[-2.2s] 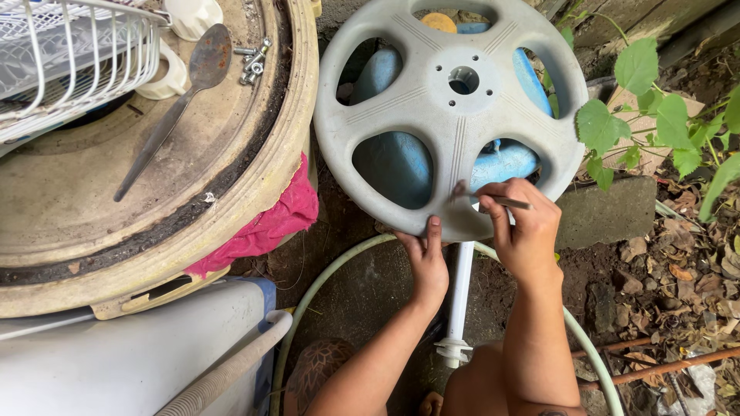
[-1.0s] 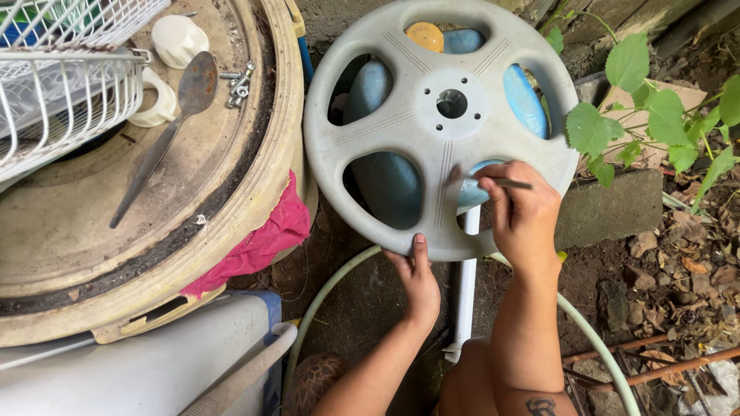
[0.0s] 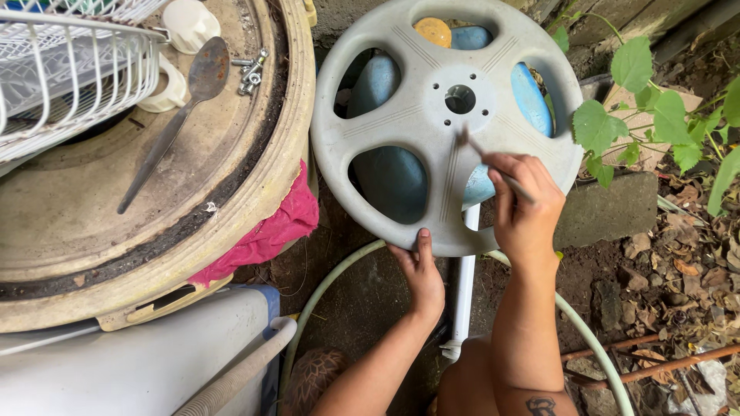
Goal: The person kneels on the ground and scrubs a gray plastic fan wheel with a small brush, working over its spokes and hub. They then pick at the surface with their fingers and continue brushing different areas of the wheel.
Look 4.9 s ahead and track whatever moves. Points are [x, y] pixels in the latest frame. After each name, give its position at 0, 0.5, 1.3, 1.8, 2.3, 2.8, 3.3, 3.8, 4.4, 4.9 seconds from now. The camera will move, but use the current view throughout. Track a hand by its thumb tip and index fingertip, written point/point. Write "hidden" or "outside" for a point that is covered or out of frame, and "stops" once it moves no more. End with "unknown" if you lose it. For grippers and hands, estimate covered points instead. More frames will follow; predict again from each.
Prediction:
small thin-handled brush: [498, 171] [492, 166] [495, 167] [494, 167] [492, 168] [490, 167] [489, 166] [483, 165] [482, 163] [483, 169]
right hand: [493, 168]/[491, 160] [485, 161]/[485, 155] [485, 165]/[486, 159] [486, 163]/[485, 162] [483, 163]/[482, 161] [478, 163]/[476, 161] [477, 161]/[477, 159] [470, 162]/[471, 157] [475, 158]/[474, 152] [476, 163]/[475, 161]

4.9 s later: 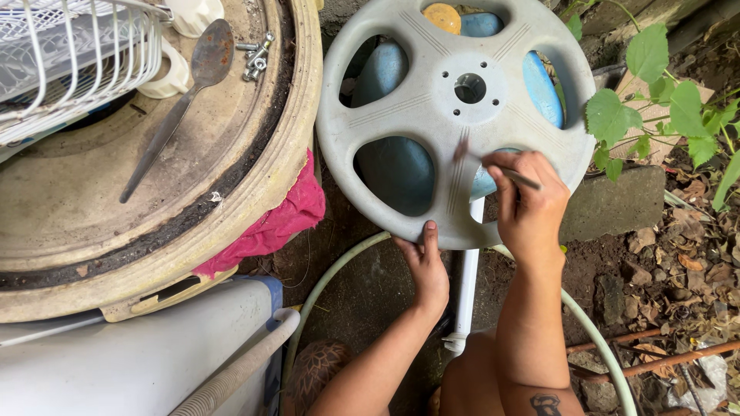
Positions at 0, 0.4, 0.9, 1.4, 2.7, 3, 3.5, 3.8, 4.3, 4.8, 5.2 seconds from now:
small thin-handled brush: [499, 169] [503, 169] [507, 169] [504, 168] [489, 172] [484, 174] [484, 175] [489, 171] [488, 170] [484, 175] [503, 185]
right hand: [491, 162]/[491, 161] [498, 166]/[495, 167] [498, 166]/[499, 159] [496, 168]/[495, 160] [476, 167]/[477, 161] [472, 169]/[471, 167] [473, 168]/[474, 165] [481, 164]/[481, 159] [480, 165]/[479, 156] [466, 157]/[466, 140] [474, 160]/[478, 150]

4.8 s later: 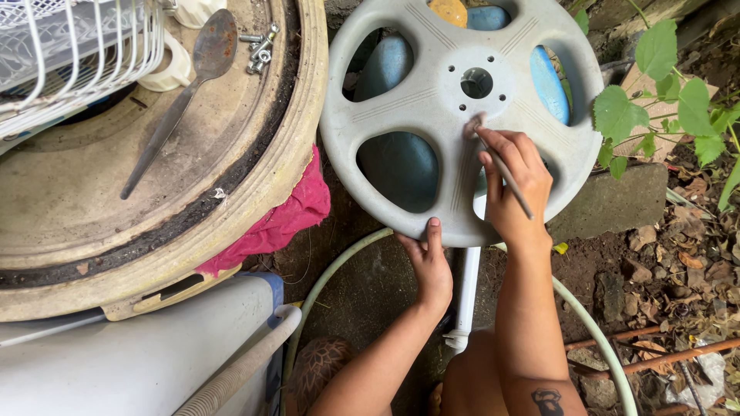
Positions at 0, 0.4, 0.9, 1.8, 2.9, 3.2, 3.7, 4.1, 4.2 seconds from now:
small thin-handled brush: [501, 169] [521, 180] [488, 176] [493, 188] [511, 181] [515, 172] [498, 189] [511, 175] [513, 179]
right hand: [482, 151]/[483, 133] [491, 154]/[495, 144] [466, 183]/[469, 178] [470, 190]/[468, 184] [490, 167]/[487, 160] [498, 148]/[500, 132] [481, 191]/[478, 188] [492, 150]/[494, 138] [491, 165]/[489, 155]

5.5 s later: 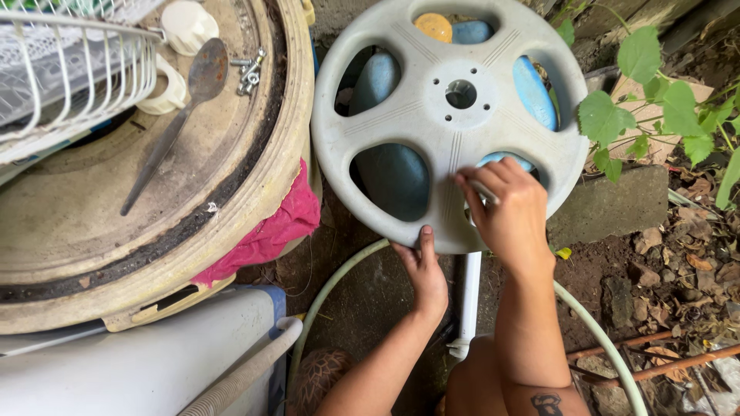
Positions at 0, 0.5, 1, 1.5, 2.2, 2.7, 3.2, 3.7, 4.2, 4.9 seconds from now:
small thin-handled brush: [478, 187] [470, 185] [480, 173] [462, 188] [464, 199] [478, 179] [476, 176] [465, 199] [474, 163] [468, 179]
left hand: [426, 228]/[390, 222] [421, 224]/[387, 213] [420, 220]/[401, 209] [412, 213]/[395, 204] [416, 213]/[402, 203] [415, 212]/[403, 203] [416, 214]/[406, 204] [417, 213]/[407, 202] [417, 215]/[403, 204] [420, 214]/[410, 204]
right hand: [462, 181]/[464, 176] [457, 204]/[449, 195] [465, 153]/[467, 137] [446, 183]/[442, 177] [451, 202]/[447, 197] [461, 172]/[459, 154] [458, 167]/[454, 155] [455, 207]/[450, 201] [458, 144]/[459, 133] [455, 178]/[451, 171]

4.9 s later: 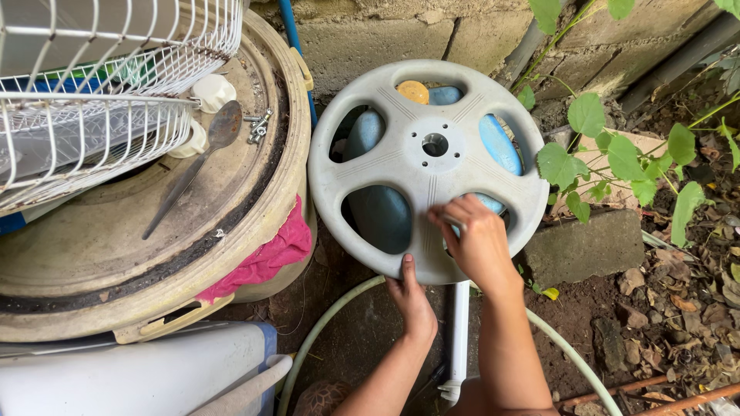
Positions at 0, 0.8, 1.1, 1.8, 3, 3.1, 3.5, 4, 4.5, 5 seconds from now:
small thin-handled brush: [447, 221] [448, 223] [455, 208] [447, 219] [454, 206] [456, 208] [447, 243] [453, 208] [447, 238] [455, 209]
right hand: [436, 220]/[432, 214] [437, 236]/[433, 233] [439, 193]/[437, 184] [434, 221]/[430, 214] [440, 190]/[439, 175] [441, 195]/[440, 180] [444, 257]/[429, 246] [439, 195]/[439, 181] [443, 247]/[431, 237] [440, 197]/[437, 183]

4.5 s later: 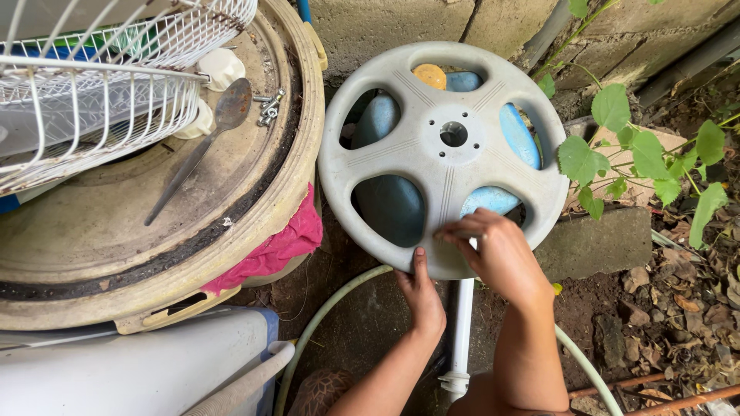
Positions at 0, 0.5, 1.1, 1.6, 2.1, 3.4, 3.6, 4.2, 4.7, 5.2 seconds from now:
small thin-handled brush: [459, 233] [470, 204] [465, 213] [528, 189] [551, 185] [493, 228] [498, 179] [494, 189] [479, 230] [477, 217]
left hand: [417, 246]/[405, 236] [417, 245]/[405, 237] [416, 244]/[405, 234] [407, 241]/[390, 232] [418, 246]/[391, 228] [406, 241]/[373, 233] [409, 241]/[373, 234] [410, 240]/[375, 238] [407, 239]/[375, 230] [407, 240]/[376, 230]
right hand: [455, 242]/[442, 231] [455, 190]/[453, 176] [448, 205]/[445, 196] [510, 156]/[511, 143] [535, 155]/[528, 136] [467, 210]/[467, 208] [473, 160]/[472, 158] [470, 170]/[470, 168] [457, 226]/[457, 223] [454, 213]/[454, 210]

